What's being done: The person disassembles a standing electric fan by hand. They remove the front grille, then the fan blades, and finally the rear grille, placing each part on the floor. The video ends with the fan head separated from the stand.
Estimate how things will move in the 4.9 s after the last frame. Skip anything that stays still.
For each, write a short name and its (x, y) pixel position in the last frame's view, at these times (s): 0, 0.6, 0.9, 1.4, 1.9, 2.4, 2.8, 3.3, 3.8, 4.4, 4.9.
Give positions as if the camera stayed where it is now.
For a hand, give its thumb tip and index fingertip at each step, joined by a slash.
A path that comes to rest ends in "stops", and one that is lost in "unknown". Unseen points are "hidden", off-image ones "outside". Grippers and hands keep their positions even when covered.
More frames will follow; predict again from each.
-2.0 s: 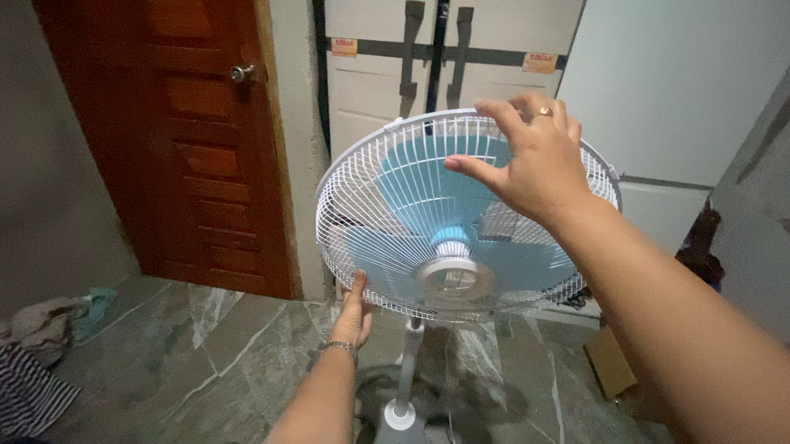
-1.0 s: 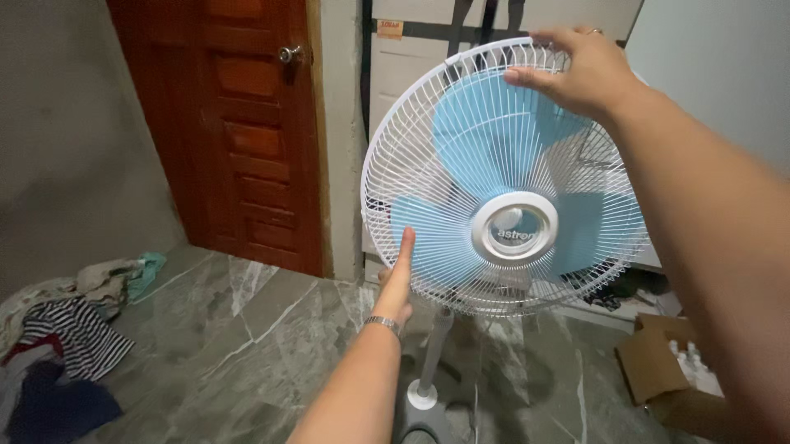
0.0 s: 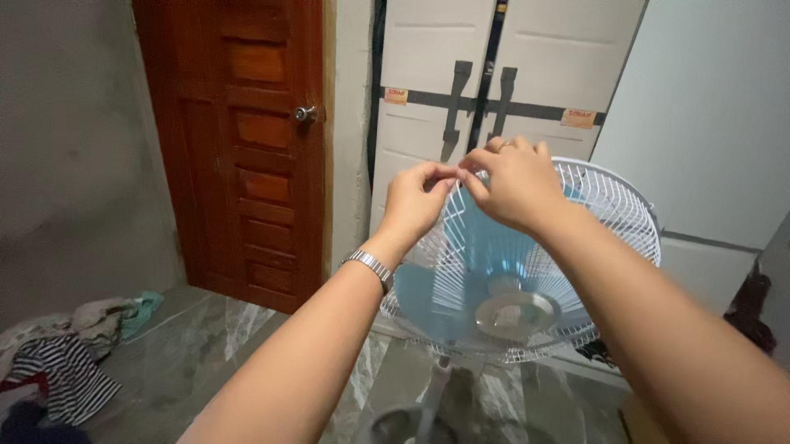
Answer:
white wire front fan grille: (516, 271) (510, 286) (510, 291) (511, 292) (508, 289) (511, 287) (509, 282) (515, 273) (500, 263) (484, 264) (475, 258)
standing fan with blue blades: (504, 277) (507, 292) (506, 294) (508, 298) (505, 295) (498, 301) (494, 296) (499, 287) (494, 272) (476, 276) (468, 271)
left hand: (451, 179)/(455, 172) (452, 205)/(440, 181) (478, 244)/(445, 206) (480, 243)/(455, 212) (466, 237)/(450, 201) (455, 182)/(446, 195) (424, 219)/(401, 202) (426, 226)/(389, 211) (451, 197)/(395, 157) (656, 268)/(646, 241) (645, 270)/(637, 264)
right hand: (467, 178)/(471, 170) (452, 183)/(467, 182) (444, 205)/(491, 194) (449, 198)/(482, 200) (450, 197)/(461, 186) (564, 198)/(552, 187) (638, 257)/(627, 255) (618, 264)/(647, 252) (604, 240)/(618, 253) (652, 273)/(642, 252) (627, 330)/(607, 327)

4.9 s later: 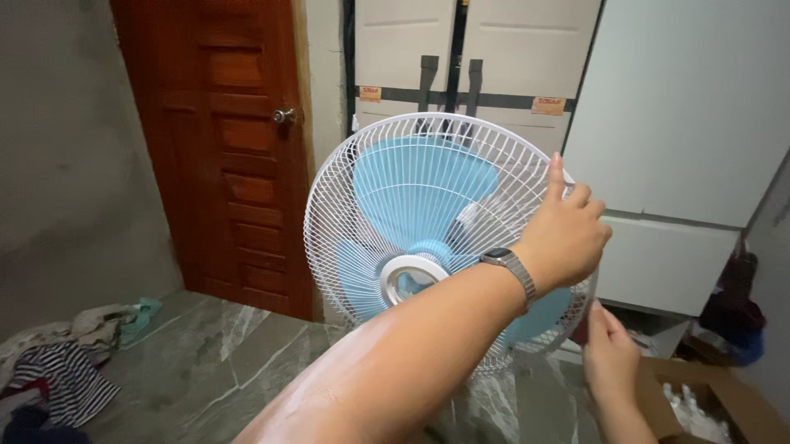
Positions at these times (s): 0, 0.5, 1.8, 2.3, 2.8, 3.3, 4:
white wire front fan grille: (444, 244) (441, 242) (428, 233) (433, 235) (428, 232) (432, 226) (402, 207)
standing fan with blue blades: (438, 257) (436, 256) (420, 247) (423, 248) (418, 245) (422, 241) (404, 218)
left hand: (594, 246)/(589, 241) (590, 242)/(584, 237) (566, 339)/(558, 301) (551, 342)/(569, 306) (554, 332)/(563, 304) (541, 326)/(562, 310) (460, 314)/(514, 266)
right hand: (597, 307)/(582, 307) (560, 350)/(549, 342) (539, 319)/(531, 326) (537, 322)/(528, 326) (543, 316)/(545, 339) (530, 325)/(541, 345) (492, 321)/(492, 310)

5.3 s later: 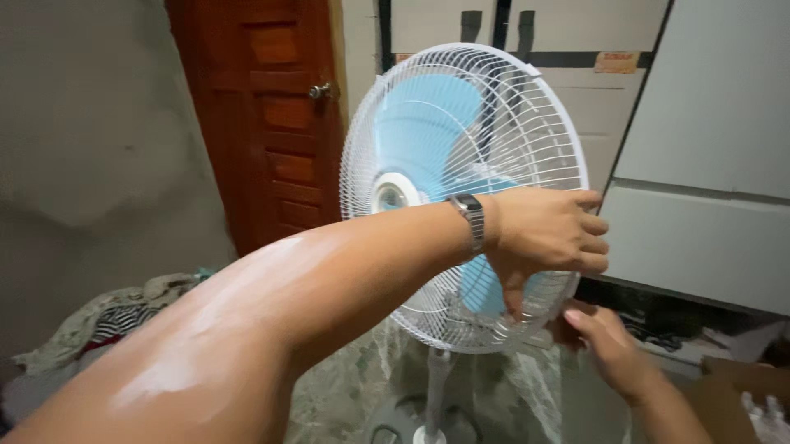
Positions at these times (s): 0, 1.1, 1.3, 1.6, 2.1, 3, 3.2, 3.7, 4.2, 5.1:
white wire front fan grille: (447, 192) (453, 200) (455, 205) (469, 215) (493, 227) (505, 222) (513, 217) (519, 209) (485, 212) (490, 207)
standing fan with blue blades: (447, 203) (453, 216) (455, 216) (461, 225) (479, 231) (489, 233) (495, 232) (505, 225) (473, 226) (478, 223)
left hand: (507, 319)/(580, 265) (522, 319)/(600, 269) (532, 319)/(627, 273) (514, 153)/(490, 64) (363, 170)/(358, 175) (354, 212)/(368, 205) (363, 215)/(381, 211) (383, 235)/(396, 239) (381, 247)/(378, 252) (387, 242)/(389, 259)
right hand: (570, 310)/(560, 334) (592, 305)/(600, 285) (592, 297)/(606, 270) (611, 283)/(615, 277) (544, 299)/(679, 266) (614, 228)/(648, 195) (459, 211)/(441, 170) (367, 241)/(377, 226) (377, 270)/(366, 214) (362, 261)/(361, 220)

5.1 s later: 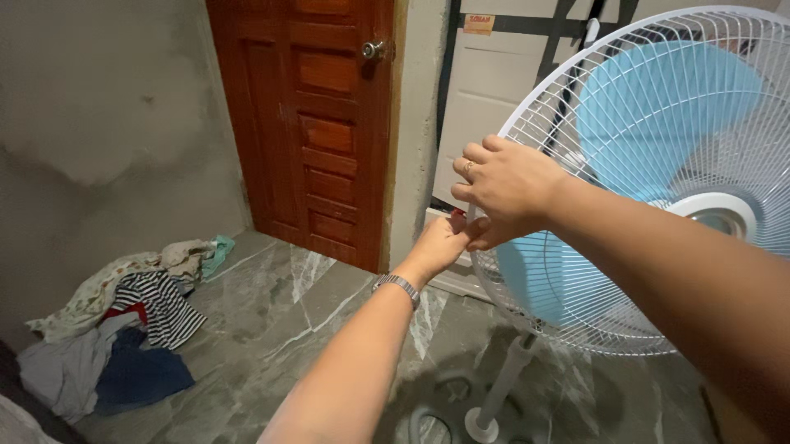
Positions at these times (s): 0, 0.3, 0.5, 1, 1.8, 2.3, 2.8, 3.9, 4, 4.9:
white wire front fan grille: (667, 187) (660, 191) (659, 199) (695, 200) (724, 197) (731, 203) (738, 208) (758, 208) (766, 196) (728, 199)
standing fan with blue blades: (642, 207) (637, 210) (637, 216) (669, 217) (696, 217) (700, 224) (705, 225) (724, 223) (727, 215) (699, 219)
left hand: (486, 222)/(472, 241) (469, 227)/(467, 243) (490, 297)/(464, 258) (565, 293)/(532, 236) (572, 303)/(543, 240) (578, 310)/(545, 252) (568, 291)/(556, 250) (586, 301)/(577, 257) (582, 284)/(573, 251) (505, 240)/(502, 240)
right hand: (476, 249)/(469, 195) (469, 253)/(460, 200) (450, 216)/(465, 198) (491, 257)/(489, 225) (518, 261)/(502, 236) (516, 272)/(502, 246) (500, 289)/(491, 258) (525, 277)/(502, 237) (520, 279)/(502, 245) (774, 82)/outside

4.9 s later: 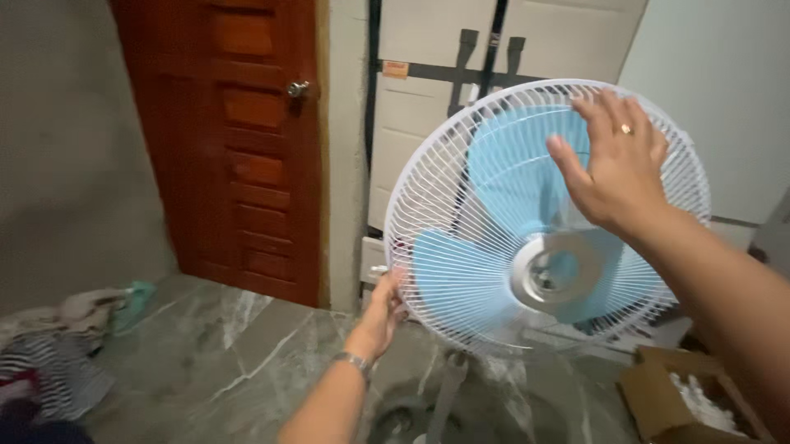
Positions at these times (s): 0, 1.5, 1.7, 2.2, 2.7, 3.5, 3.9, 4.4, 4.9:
white wire front fan grille: (551, 228) (544, 232) (550, 232) (558, 260) (572, 273) (569, 277) (555, 274) (560, 268) (551, 258)
standing fan with blue blades: (535, 244) (532, 251) (537, 251) (546, 270) (556, 277) (551, 281) (538, 276) (543, 270) (539, 264)
left hand: (402, 271)/(406, 270) (398, 203)/(364, 211) (414, 204)/(370, 202) (493, 130)/(468, 111) (482, 104)/(470, 126) (477, 106)/(460, 122) (448, 103)/(432, 112) (456, 97)/(447, 102) (696, 191)/(628, 89)
right hand: (551, 146)/(579, 102) (735, 223)/(683, 218) (724, 227)/(694, 227) (615, 106)/(618, 76) (591, 90)/(592, 88) (628, 98)/(626, 100) (691, 136)/(692, 158) (721, 134)/(706, 163) (697, 126)/(653, 155)

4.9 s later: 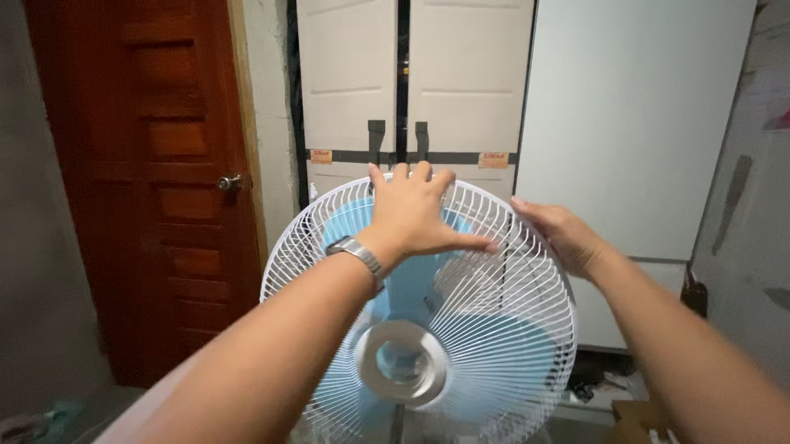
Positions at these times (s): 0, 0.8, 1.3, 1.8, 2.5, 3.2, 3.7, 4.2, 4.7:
white wire front fan grille: (412, 323) (425, 326) (433, 326) (432, 326) (427, 319) (434, 304) (429, 287) (432, 273) (438, 241)
standing fan with blue blades: (410, 329) (420, 326) (426, 321) (421, 322) (397, 324) (393, 316) (377, 295) stops
left hand: (490, 257)/(446, 177) (532, 283)/(492, 201) (530, 287)/(499, 203) (535, 288)/(501, 208) (400, 252)/(362, 192) (348, 287)/(295, 271) (344, 272)/(290, 267) (350, 262)/(303, 258) (344, 226)/(305, 235)
right hand: (517, 200)/(502, 224) (527, 211)/(512, 228) (526, 213)/(523, 237) (525, 210)/(562, 217) (539, 271)/(572, 248) (530, 302)/(579, 289) (515, 279)/(565, 270) (517, 269)/(569, 260) (525, 231)/(584, 223)

